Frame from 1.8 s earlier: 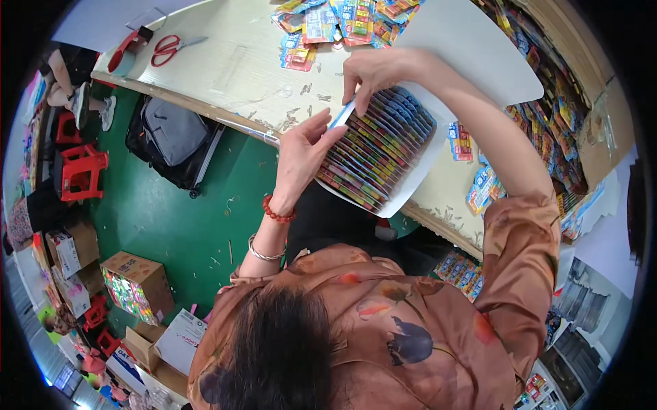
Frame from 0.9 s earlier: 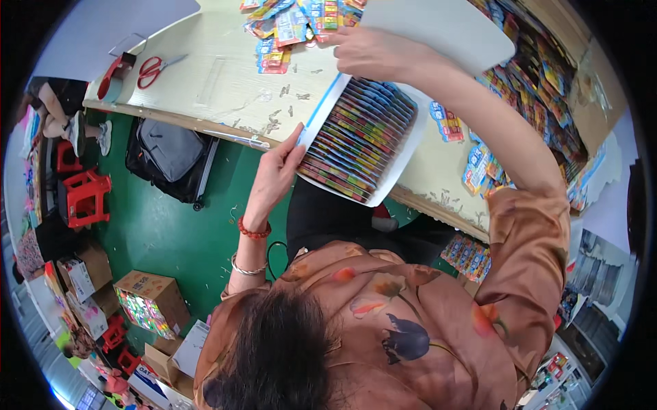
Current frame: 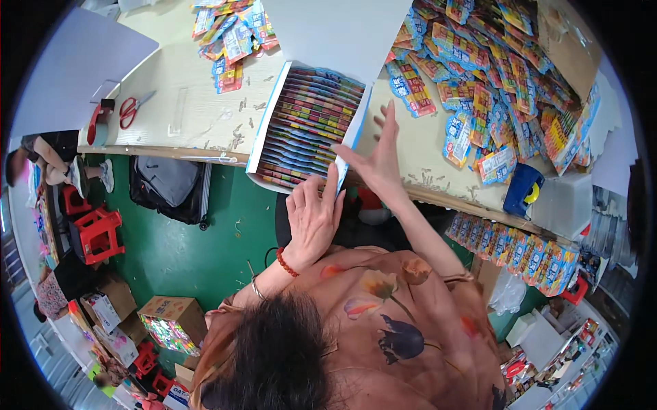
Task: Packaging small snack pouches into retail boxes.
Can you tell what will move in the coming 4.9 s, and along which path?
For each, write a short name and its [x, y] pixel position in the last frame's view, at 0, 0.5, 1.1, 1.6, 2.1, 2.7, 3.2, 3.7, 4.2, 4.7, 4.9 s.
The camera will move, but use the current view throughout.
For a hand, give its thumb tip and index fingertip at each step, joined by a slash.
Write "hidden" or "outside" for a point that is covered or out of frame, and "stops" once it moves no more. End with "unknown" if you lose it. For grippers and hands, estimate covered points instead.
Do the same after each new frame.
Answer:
filled blue snack retail box: [310, 128] [320, 116] [325, 118] [322, 120] [324, 115] [324, 109] [336, 112] [333, 113] [337, 114] stops
left hand: [338, 194]/[334, 165] [372, 171]/[360, 142] [264, 98]/[288, 81] [289, 172]/[278, 127] [282, 169]/[282, 153] [308, 169]/[323, 154] [326, 166]/[335, 154] [321, 164]/[331, 152] [330, 167]/[339, 150] [331, 171]/[352, 155] [341, 176]/[350, 156]
right hand: [334, 149]/[392, 105] [354, 62]/[352, 57] [379, 83]/[363, 74] [363, 171]/[364, 120] [365, 172]/[358, 151] [347, 175]/[341, 164] [533, 210]/[532, 211] [521, 226]/[519, 226] [447, 192]/[442, 196] [351, 170]/[345, 177] [349, 175]/[344, 176]

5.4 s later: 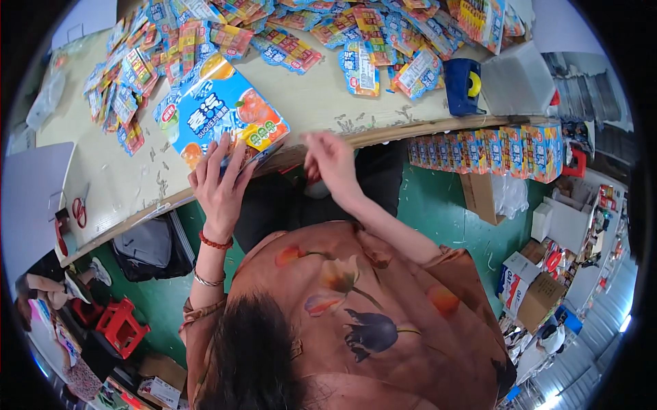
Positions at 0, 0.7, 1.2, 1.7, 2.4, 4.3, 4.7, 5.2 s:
filled blue snack retail box: [221, 118] [252, 125] [432, 192] [395, 152] [424, 150] [412, 158] stops
empty retail box with white interior: hidden hidden hidden hidden hidden [230, 121] [243, 122] [250, 131]
left hand: [248, 166]/[242, 146] [227, 198]/[196, 171] [360, 152]/[378, 108] [331, 147]/[356, 115] [372, 150]/[383, 111] [226, 109]/[188, 120] [211, 155]/[185, 127] [236, 175]/[222, 169]
right hand: [308, 139]/[301, 143] [300, 148]/[294, 96] [418, 210]/[425, 206] [386, 171]/[391, 180] [414, 167]/[420, 164] [268, 132]/[265, 75] [256, 69]/[260, 51] [256, 119]/[247, 108]

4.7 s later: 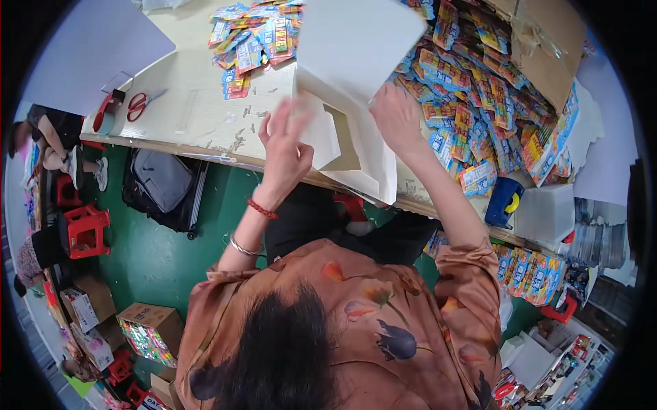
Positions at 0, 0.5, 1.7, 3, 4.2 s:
empty retail box with white interior: [344, 138] [345, 149] [285, 112] [330, 104] [307, 109]
clear ribbed plastic tray: hidden hidden hidden [582, 217] [310, 115]
left hand: [304, 146]/[305, 110] [310, 175]/[302, 162] [284, 152]/[284, 126] [329, 135]/[335, 119] [328, 140]/[320, 114]
right hand: [373, 106]/[383, 94] [353, 143]/[352, 130] [468, 146]/[475, 139] [589, 229]/[591, 228] [323, 81]/[320, 77]

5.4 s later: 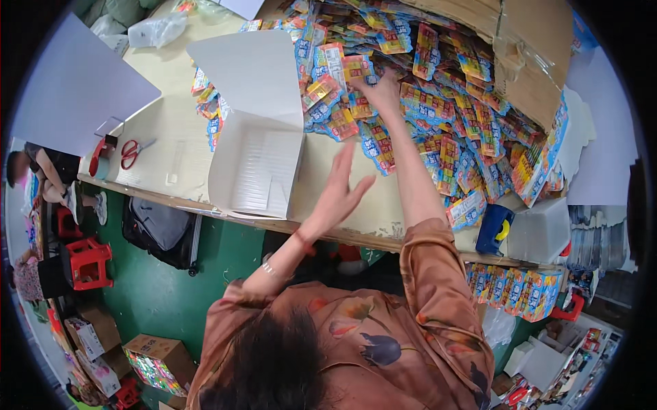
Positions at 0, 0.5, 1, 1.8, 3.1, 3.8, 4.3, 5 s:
bunch of colorful snack pouches: [357, 72] [357, 101] [345, 99] [393, 135] [378, 183] [369, 199] [369, 203] [362, 209]
left hand: [364, 172]/[349, 145] [344, 122]/[320, 129] [339, 108]/[314, 120] [367, 160]/[332, 145] [375, 203]/[359, 164] [360, 210]/[350, 173] [356, 210]/[354, 185] [345, 217]/[336, 187]
right hand: [349, 83]/[387, 67] [359, 90]/[396, 85] [343, 92]/[362, 82] [390, 145]/[412, 130] [389, 210]/[388, 161] [387, 222]/[398, 203] [435, 192]/[430, 192] [338, 175]/[348, 171]

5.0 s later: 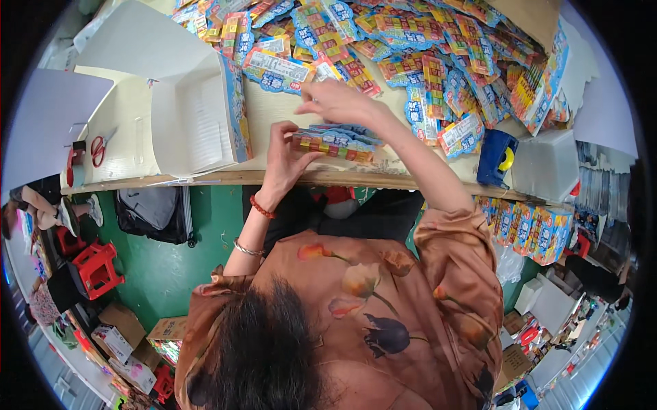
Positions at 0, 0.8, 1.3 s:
bunch of colorful snack pouches: [337, 142] [322, 155] [322, 154]
colorful snack pouch: [326, 74] [338, 119] [318, 143]
left hand: [320, 154]/[302, 123] [313, 162]/[303, 130] [309, 167]/[302, 143]
right hand: [300, 109]/[312, 103] [360, 122]/[356, 117] [297, 101]/[273, 65]

